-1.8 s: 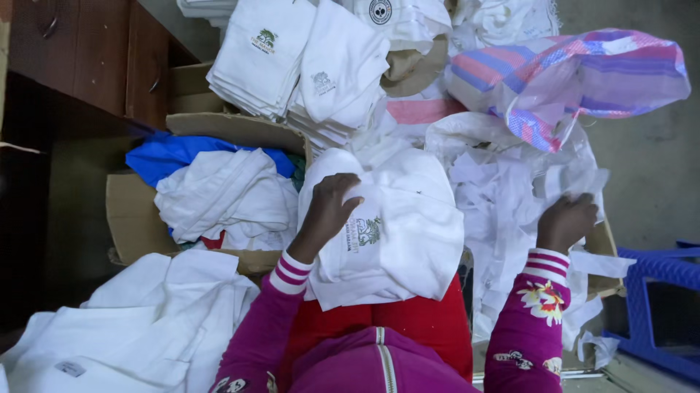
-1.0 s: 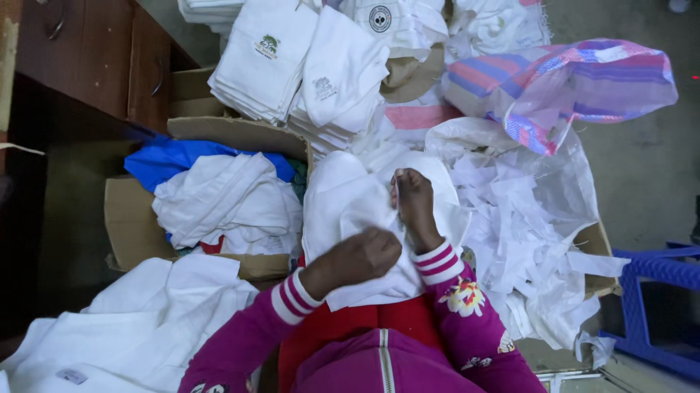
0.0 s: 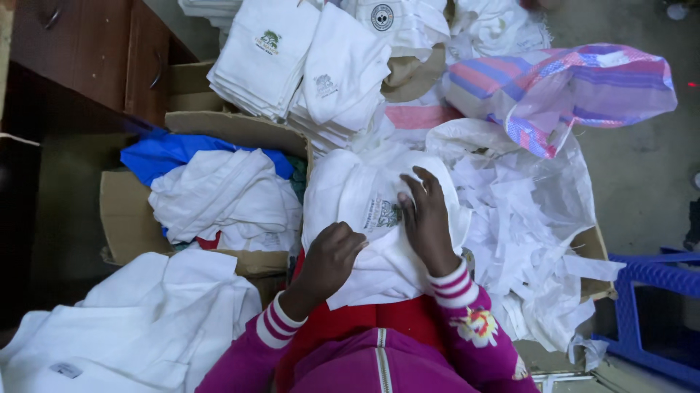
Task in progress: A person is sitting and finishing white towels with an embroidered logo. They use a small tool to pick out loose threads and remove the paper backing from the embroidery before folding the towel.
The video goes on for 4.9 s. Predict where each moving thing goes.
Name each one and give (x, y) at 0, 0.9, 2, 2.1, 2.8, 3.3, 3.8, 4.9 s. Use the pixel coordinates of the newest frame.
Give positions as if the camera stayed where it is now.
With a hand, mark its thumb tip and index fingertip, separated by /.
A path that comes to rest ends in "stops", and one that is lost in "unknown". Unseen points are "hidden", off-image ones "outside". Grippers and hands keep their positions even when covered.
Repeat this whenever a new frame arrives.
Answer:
white towel with embroidered tree logo: (381, 227) (378, 237) (382, 242) (381, 238) (378, 237) (376, 238) (379, 239) (372, 240)
left hand: (366, 252)/(367, 246) (350, 270)/(350, 269) (374, 231)/(360, 202) (381, 232)/(374, 215) (338, 280)/(341, 275) (349, 265)/(344, 253) (350, 276)/(340, 283) (264, 237)/(264, 223)
right hand: (404, 196)/(403, 180) (382, 250)/(381, 216) (400, 236)/(391, 253) (390, 216)/(393, 204) (359, 210)/(364, 204) (352, 274)/(349, 247) (352, 263)/(347, 240) (437, 217)/(445, 217)

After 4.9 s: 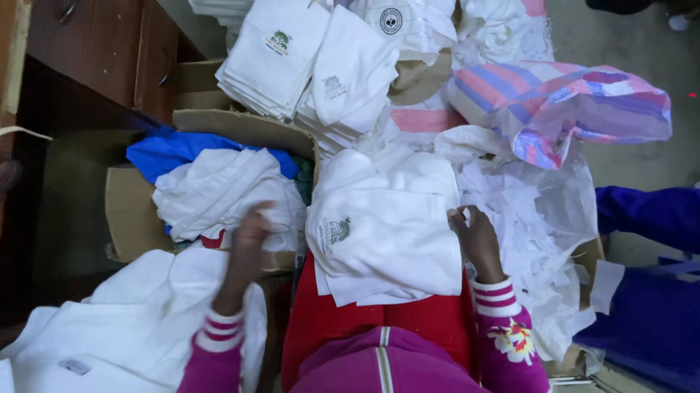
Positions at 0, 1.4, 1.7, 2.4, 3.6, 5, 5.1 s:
white towel with embroidered tree logo: (383, 238) (223, 184) stops
white towel with embroidered tree logo: hidden (438, 256) (354, 244) (368, 249) (384, 238) (381, 235) (386, 239)
left hand: (279, 232)/(279, 218) (437, 287)/(454, 285) (332, 237)/(338, 238) (373, 223)/(364, 239) (416, 226)/(394, 213) (406, 189)/(404, 190) (402, 191)/(401, 192)
right hand: (449, 217)/(456, 218) (410, 229)/(403, 217) (383, 215)/(375, 206) (366, 227)/(386, 203) (412, 217)/(419, 218) (443, 184)/(434, 168) (410, 184)/(402, 186)

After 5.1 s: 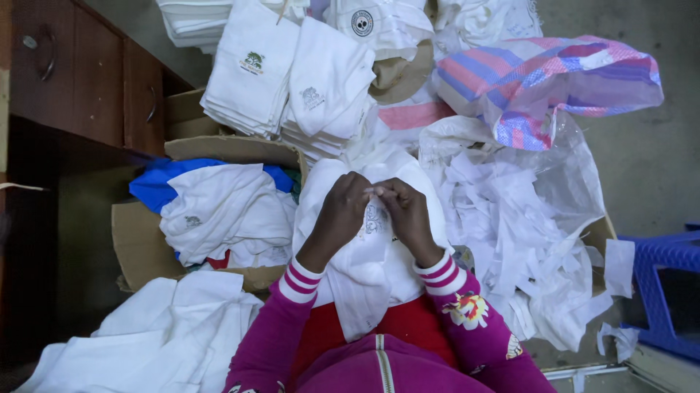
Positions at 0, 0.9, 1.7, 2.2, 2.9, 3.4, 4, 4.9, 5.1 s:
white towel with embroidered tree logo: (359, 249) (372, 255) (354, 245) (353, 250) (342, 249) (349, 256) (343, 258) (341, 299) (343, 274)
left hand: (370, 199)/(369, 200) (351, 264)/(344, 264) (326, 272)/(333, 267) (349, 303)/(348, 266) (367, 301)/(367, 300) (328, 267)/(333, 271) (334, 274)/(341, 272) (277, 309)/(312, 300) (267, 250)/(285, 273)
right hand: (374, 192)/(368, 194) (402, 195)/(385, 186) (375, 186)/(380, 209) (374, 243)/(367, 235) (369, 227)/(362, 247) (361, 228)/(353, 238) (335, 276)/(330, 273) (342, 304)/(344, 309) (375, 259)/(369, 253)

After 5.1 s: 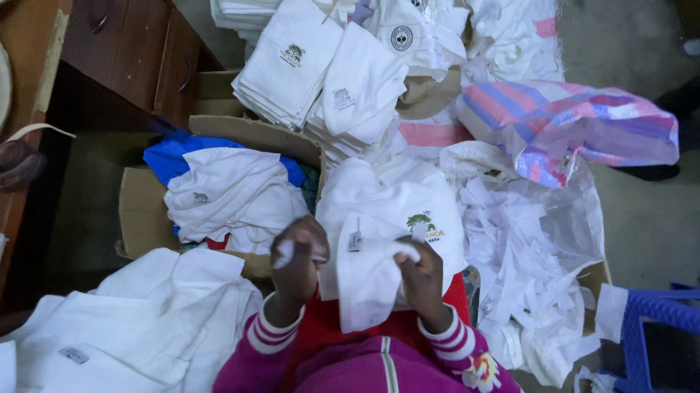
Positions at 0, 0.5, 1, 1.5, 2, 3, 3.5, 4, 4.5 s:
white towel with embroidered tree logo: (366, 267) (217, 201) (237, 187) stops
white towel with embroidered tree logo: (402, 213) (402, 213) (398, 226) (460, 254) (389, 252) (399, 240) (416, 246) (432, 227) (440, 228)
white paper backing sheet: hidden hidden hidden (516, 282) (385, 241) (421, 224) (471, 219) (469, 243) (546, 230)
left hand: (307, 231)/(318, 257) (180, 225)/(169, 225) (421, 288)/(423, 250) (423, 281)/(428, 273) (365, 227)/(378, 237) (422, 247)/(407, 237) (437, 244)/(423, 223) (492, 280)/(481, 218) (433, 248)/(440, 227)
right hand: (401, 257)/(393, 252) (483, 225)/(473, 220) (479, 237)/(471, 258) (408, 242)/(406, 239) (386, 243)/(404, 259) (438, 236)/(436, 239) (470, 247)/(469, 264) (485, 256)/(482, 256) (566, 241)/(562, 246)

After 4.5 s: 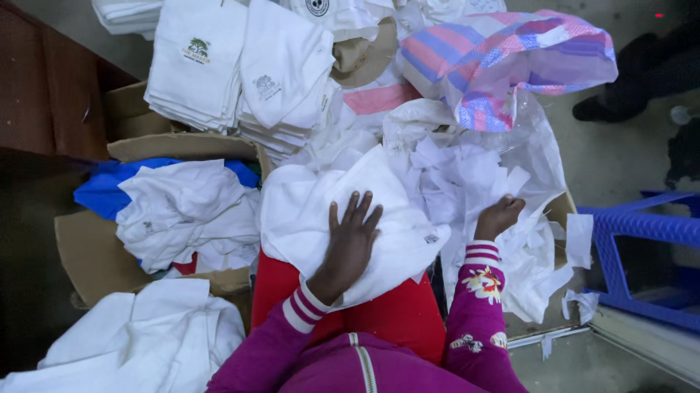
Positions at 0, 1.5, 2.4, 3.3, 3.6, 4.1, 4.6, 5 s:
white towel with embroidered tree logo: (361, 229) (320, 259) (322, 265) (314, 271) (326, 261) (324, 258) (335, 259) (327, 262)
left hand: (380, 237)/(383, 214) (297, 279)/(262, 243) (324, 251)/(316, 226) (351, 282)/(340, 281) (340, 344)/(324, 343) (332, 283)/(315, 238) (360, 242)/(353, 240) (317, 268)/(320, 248)
right hand: (518, 195)/(515, 201) (366, 253)/(337, 237) (349, 235)/(334, 227) (374, 197)/(369, 230) (425, 164)/(415, 179) (348, 193)/(349, 211) (387, 187)/(391, 200) (364, 208)/(346, 201)

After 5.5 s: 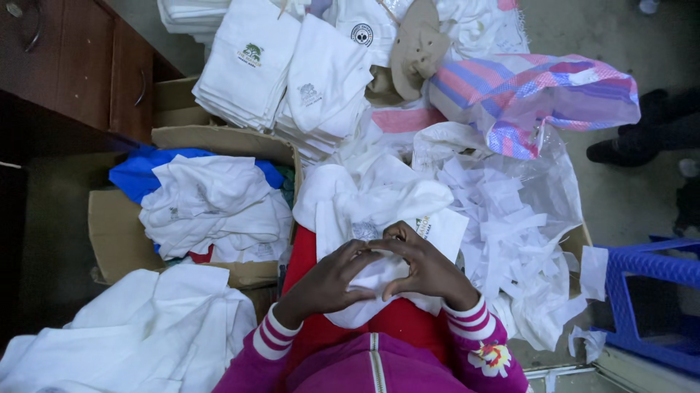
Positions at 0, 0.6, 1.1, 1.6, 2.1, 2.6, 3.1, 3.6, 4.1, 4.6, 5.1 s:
white towel with embroidered tree logo: (374, 242) (373, 247) (380, 241) (373, 248) (383, 255) (387, 248) (387, 245) (366, 270) (352, 256) (194, 204) (204, 207)
white towel with embroidered tree logo: (441, 231) (441, 231) (441, 231) (441, 231) (441, 231) (441, 231) (441, 231) (441, 231) (441, 231) (390, 254) (373, 266)
left hand: (381, 301)/(382, 265) (382, 266)/(376, 257) (362, 324)/(371, 304) (352, 236)/(365, 243) (216, 206)/(223, 201) (365, 251)/(369, 252) (378, 254)/(397, 249) (306, 189)/(302, 190) (338, 252)/(346, 244) (216, 216)/(208, 202) (369, 292)/(353, 274)
right hand: (381, 310)/(366, 248) (378, 254)/(386, 265) (506, 175)/(499, 182) (366, 261)/(359, 247) (434, 257)/(426, 257) (376, 268)/(376, 254) (372, 285)/(361, 278) (362, 316)/(355, 305) (391, 293)/(390, 286) (440, 233)/(458, 255) (364, 326)/(383, 333)

